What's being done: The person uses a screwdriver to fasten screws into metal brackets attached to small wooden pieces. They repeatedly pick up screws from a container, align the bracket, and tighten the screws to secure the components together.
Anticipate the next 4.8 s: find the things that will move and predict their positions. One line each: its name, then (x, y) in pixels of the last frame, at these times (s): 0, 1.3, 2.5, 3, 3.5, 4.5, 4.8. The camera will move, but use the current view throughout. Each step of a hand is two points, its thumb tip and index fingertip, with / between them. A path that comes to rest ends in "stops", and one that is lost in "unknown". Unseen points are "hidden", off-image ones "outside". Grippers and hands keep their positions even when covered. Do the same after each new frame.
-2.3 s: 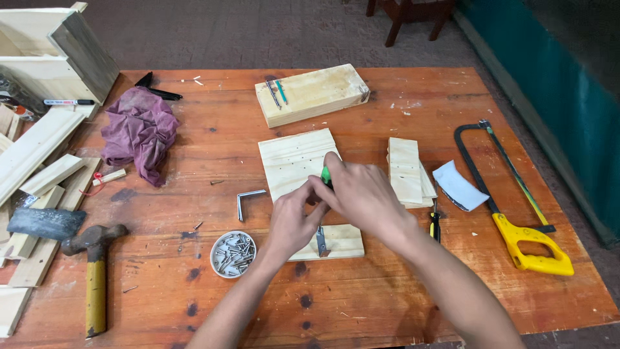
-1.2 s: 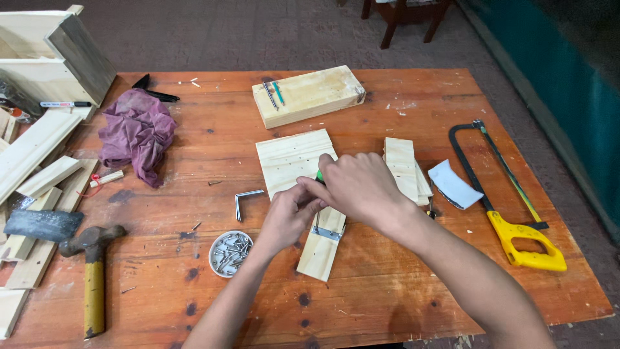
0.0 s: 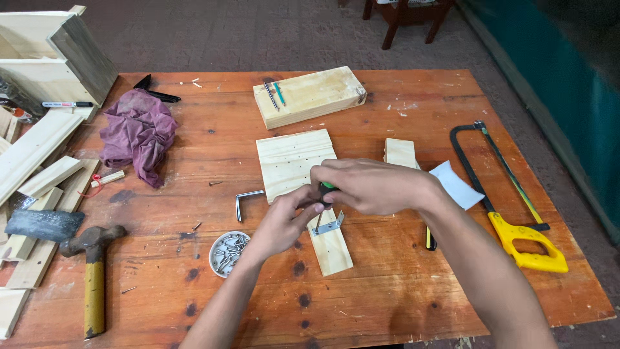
green and black screwdriver: (325, 194) (317, 193) (317, 201) (316, 194) (321, 206) (340, 196) (339, 197)
left hand: (321, 207)/(328, 203) (328, 211)/(313, 204) (310, 209)/(319, 203) (308, 208)/(313, 212) (325, 232)/(315, 209) (318, 231)/(313, 224) (316, 231)/(309, 229)
right hand: (328, 198)/(327, 195) (309, 208)/(325, 194) (330, 202)/(310, 197) (321, 210)/(312, 206) (321, 210)/(322, 198) (336, 196)/(340, 187) (333, 198)/(335, 187)

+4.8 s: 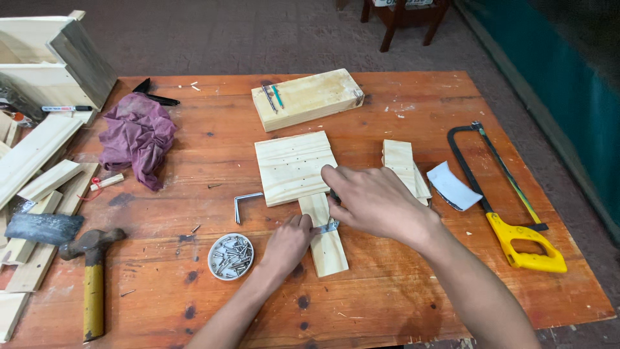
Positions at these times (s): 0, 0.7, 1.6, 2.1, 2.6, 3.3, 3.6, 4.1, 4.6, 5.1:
green and black screwdriver: (335, 198) (337, 196) (331, 188) (333, 184) (333, 185) (333, 186) (332, 187) (332, 185) (329, 191) (324, 196)
small wooden plank with screw holes: (325, 235) (325, 235) (325, 235) (325, 235) (325, 235) (325, 235) (325, 235) (333, 246) stops
left hand: (314, 232)/(307, 231) (268, 244)/(264, 234) (330, 197)/(334, 197) (329, 194)/(334, 195) (329, 196)/(332, 195) (329, 197)/(333, 198) (330, 198)/(333, 198) (334, 200)/(326, 199) (334, 201)/(325, 199) (331, 205)/(322, 201)
right hand: (330, 199)/(332, 188) (334, 196)/(337, 187) (326, 182)/(337, 177) (326, 181)/(337, 175) (327, 181)/(336, 173) (328, 184)/(334, 176) (327, 184)/(335, 176) (324, 190)/(330, 181) (324, 180)/(334, 179) (317, 205)/(321, 198)

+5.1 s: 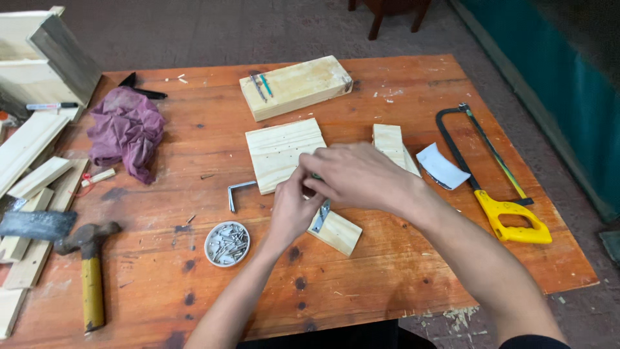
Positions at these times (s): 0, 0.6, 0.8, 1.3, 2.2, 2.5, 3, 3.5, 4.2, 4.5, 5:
green and black screwdriver: (316, 179) (326, 188) (322, 181) (325, 184) (322, 191) (321, 185) (345, 180) (341, 178) (342, 179) (368, 181) (396, 196)
left hand: (324, 189)/(314, 185) (320, 187)/(325, 184) (329, 193)/(321, 185) (326, 191)/(324, 190) (336, 203)/(325, 187) (321, 205)/(322, 205) (320, 220)/(320, 207) (321, 220)/(322, 214) (245, 241)/(242, 235) (274, 234)/(274, 231) (320, 211)/(319, 205)
right hand: (309, 186)/(313, 180) (342, 187)/(326, 184) (313, 187)/(319, 164) (320, 198)/(320, 177) (328, 189)/(323, 180) (311, 199)/(319, 178) (336, 180)/(339, 163) (335, 181)/(334, 165) (335, 187)/(339, 174) (358, 186)/(361, 175) (399, 188)/(399, 186)

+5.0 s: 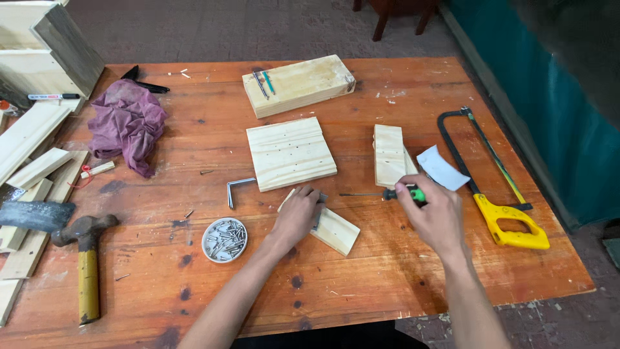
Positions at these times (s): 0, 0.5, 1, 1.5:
green and black screwdriver: (395, 195) (364, 202) (362, 220) (340, 205)
small wooden plank with screw holes: (327, 227) (327, 227) (327, 227) (315, 216)
metal L bracket: (318, 217) (242, 199) (245, 181) (230, 185)
left hand: (319, 208)/(318, 202) (241, 188)/(246, 187) (226, 187)/(230, 180) (277, 192)/(275, 183)
right hand: (399, 187)/(399, 186) (366, 202)/(364, 199) (367, 231)/(370, 219) (323, 248)/(335, 217)

